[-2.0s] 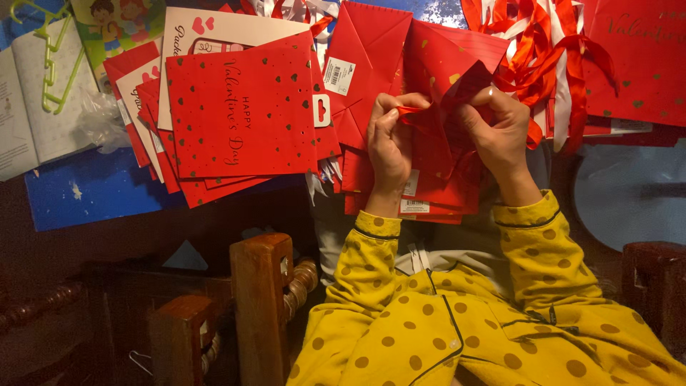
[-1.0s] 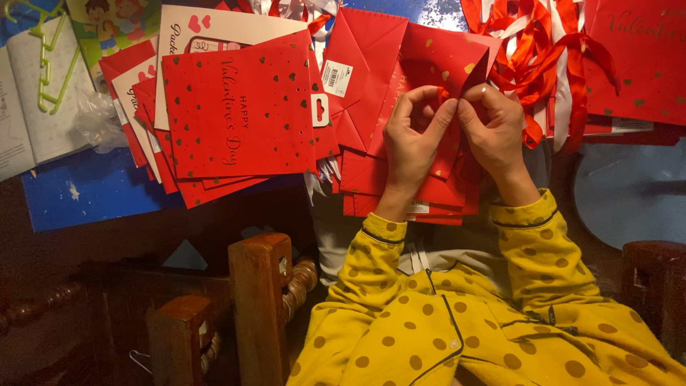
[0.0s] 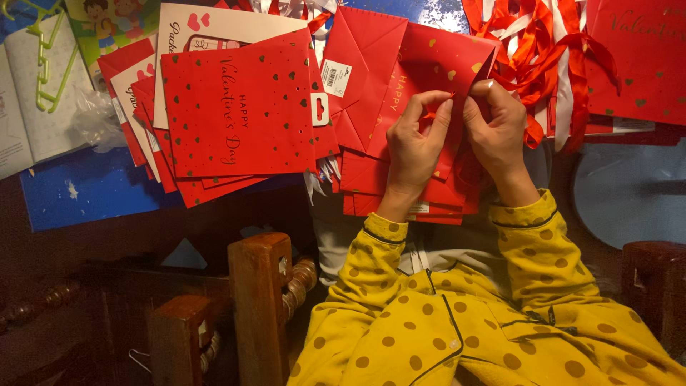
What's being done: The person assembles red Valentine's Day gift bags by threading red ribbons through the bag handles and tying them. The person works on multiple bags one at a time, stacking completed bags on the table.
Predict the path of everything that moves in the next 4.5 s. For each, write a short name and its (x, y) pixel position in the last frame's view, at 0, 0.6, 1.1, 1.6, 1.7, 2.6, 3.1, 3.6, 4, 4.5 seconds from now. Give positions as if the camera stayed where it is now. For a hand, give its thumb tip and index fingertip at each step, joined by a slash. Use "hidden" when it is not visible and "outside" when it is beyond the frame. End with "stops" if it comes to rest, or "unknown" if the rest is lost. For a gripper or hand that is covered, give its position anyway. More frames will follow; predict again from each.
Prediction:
red satin ribbon: (434, 110) (440, 113) (434, 110) (454, 94) (453, 94) (402, 99) (439, 98) (441, 100) (433, 102) (432, 93)
left hand: (449, 104)/(445, 96) (445, 116)/(439, 112) (417, 127)/(420, 123) (454, 112)/(447, 99) (458, 117)/(446, 100) (402, 96)/(406, 97) (453, 107)/(444, 88) (451, 106)/(442, 95) (452, 109)/(437, 96) (445, 107)/(438, 96)

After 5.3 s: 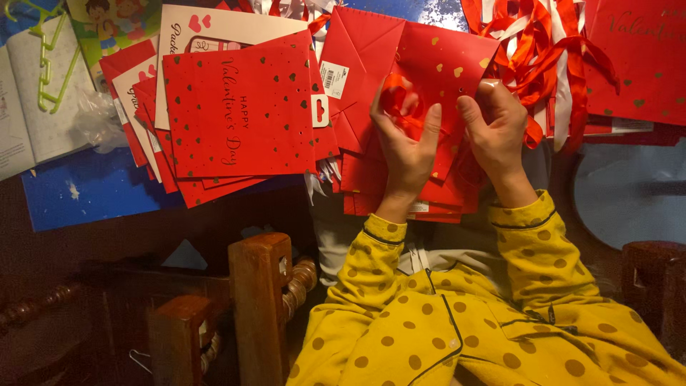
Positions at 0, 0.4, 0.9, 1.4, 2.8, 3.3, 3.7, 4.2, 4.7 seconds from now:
red gift bag with gold hearts: (402, 86) (401, 86) (397, 91) (383, 83) (386, 82) (381, 80) stops
red satin ribbon: (399, 94) (399, 81) (399, 81) (399, 81) (377, 86) (433, 94) (437, 95) (448, 87) (444, 93)
left hand: (435, 109)/(387, 81) (473, 123)/(465, 95) (451, 148)/(441, 130) (438, 113)/(429, 113) (454, 127)/(433, 111) (438, 116)/(422, 114) stops
right hand: (463, 96)/(469, 103) (473, 89)/(474, 88) (472, 98)/(463, 99) (452, 116)/(448, 96) (455, 124)/(452, 109) (456, 104)/(448, 92) (441, 118)/(441, 99) (465, 94)/(467, 91) (453, 111)/(447, 99)

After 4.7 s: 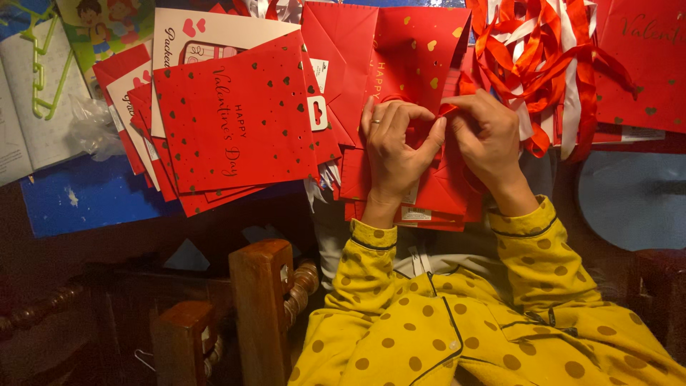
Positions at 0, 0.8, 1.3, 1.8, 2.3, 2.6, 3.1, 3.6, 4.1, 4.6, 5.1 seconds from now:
red satin ribbon: (447, 110) (453, 123) (451, 121) (460, 101) (462, 134) (460, 133) (477, 128) (461, 131) stops
right hand: (455, 113)/(449, 101) (446, 128)/(444, 95) (449, 126)/(443, 103) (472, 100)/(476, 84) (446, 117)/(447, 108) (445, 116)/(448, 100) (457, 102)/(461, 98) (447, 114)/(449, 105) (445, 115)/(447, 106) (445, 122)/(446, 102) (446, 126)/(447, 116)

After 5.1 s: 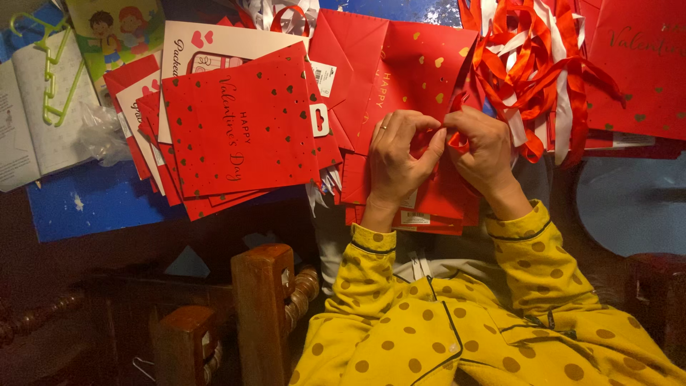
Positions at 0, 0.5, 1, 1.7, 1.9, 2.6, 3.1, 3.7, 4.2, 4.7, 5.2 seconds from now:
red satin ribbon: (456, 139) (457, 138) (460, 138) (468, 137) (468, 136) (463, 138) (465, 136) (473, 130) (484, 117) (508, 30) hidden
left hand: (442, 131)/(433, 125) (429, 134)/(432, 121) (430, 134)/(435, 124) (437, 128)/(433, 122) (438, 129)/(432, 123) (437, 128)/(429, 123) (443, 129)/(434, 127) (451, 141)/(443, 94) (436, 125)/(436, 94) (416, 117)/(424, 90) (418, 118)/(427, 91)
right hand: (445, 134)/(445, 124) (448, 132)/(448, 117) (455, 135)/(453, 127) (459, 129)/(456, 126) (458, 128)/(459, 126) (451, 131)/(454, 125) (455, 128)/(454, 122) (463, 121)/(458, 115) (472, 102)/(461, 92) (497, 50)/(510, 14) (434, 114)/(468, 52)

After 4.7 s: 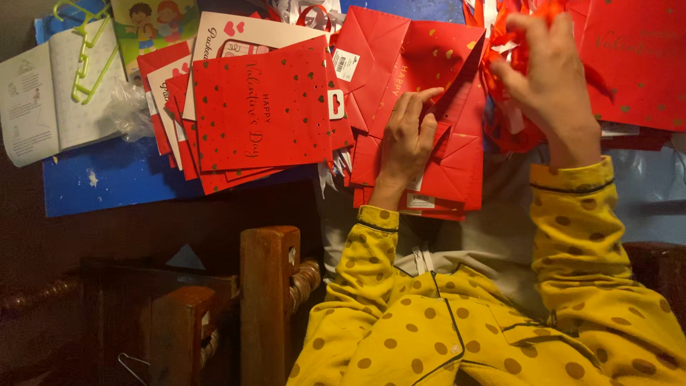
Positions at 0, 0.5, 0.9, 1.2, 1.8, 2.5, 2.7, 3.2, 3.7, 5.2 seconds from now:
red gift bag with gold hearts: (402, 81) (407, 77) (413, 76) (446, 57) (277, 95) stops
red gift bag with gold hearts: (450, 155) (450, 155) (450, 155) (450, 155) (450, 155) (430, 114) (431, 113) (430, 98) (428, 86) (409, 92)
stack of flat red gift bags: (420, 203) (420, 203) (420, 203) (420, 203) (420, 203) (430, 202) (438, 203) (443, 185) (442, 177) (363, 182)
red satin ribbon: hidden hidden hidden hidden (439, 45) (439, 45) (439, 45) (439, 45) (439, 45) (447, 83)
left hand: (428, 114)/(437, 88) (430, 113)/(440, 88) (460, 130)/(448, 96) (438, 155)/(445, 148) (376, 126)/(367, 114) (454, 144)/(447, 119) (468, 176)/(458, 133) (439, 190)/(456, 136) (419, 168)/(440, 141) (449, 91)/(434, 82)
right hand: (504, 55)/(517, 23) (446, 109)/(480, 52) (479, 81)/(504, 26) (547, 65)/(600, 29) (377, 122)/(369, 86) (463, 78)/(468, 48) (453, 73)/(460, 45) (459, 49)/(463, 31) (494, 3)/(487, 10) (451, 85)/(450, 67)

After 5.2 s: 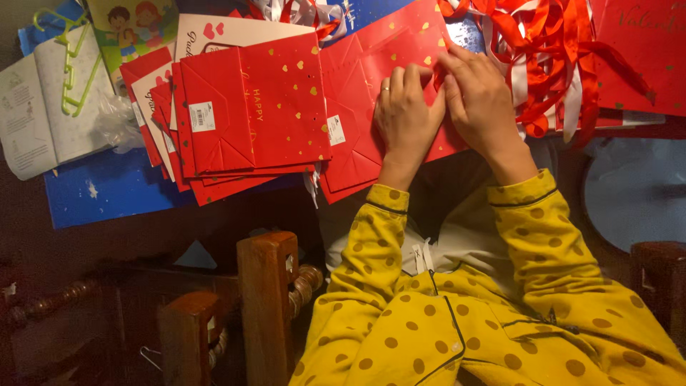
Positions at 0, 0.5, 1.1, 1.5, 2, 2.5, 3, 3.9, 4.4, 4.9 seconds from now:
red satin ribbon: (438, 75) (452, 87) (445, 87) (437, 91) (434, 96) (447, 113) stops
left hand: (444, 81)/(427, 71) (448, 74)/(436, 80) (448, 89)/(437, 93) (448, 88)/(440, 64) (445, 88)/(445, 58) (441, 83)/(441, 57) (446, 82)/(446, 69) (443, 81)/(440, 75) stops
right hand: (445, 75)/(443, 55) (464, 72)/(463, 55) (456, 92)/(466, 39) (458, 91)/(469, 36) (458, 95)/(457, 46) (457, 91)/(464, 88) (452, 90)/(452, 74) (478, 86)/(473, 83) (459, 86)/(462, 56) (454, 89)/(452, 81)

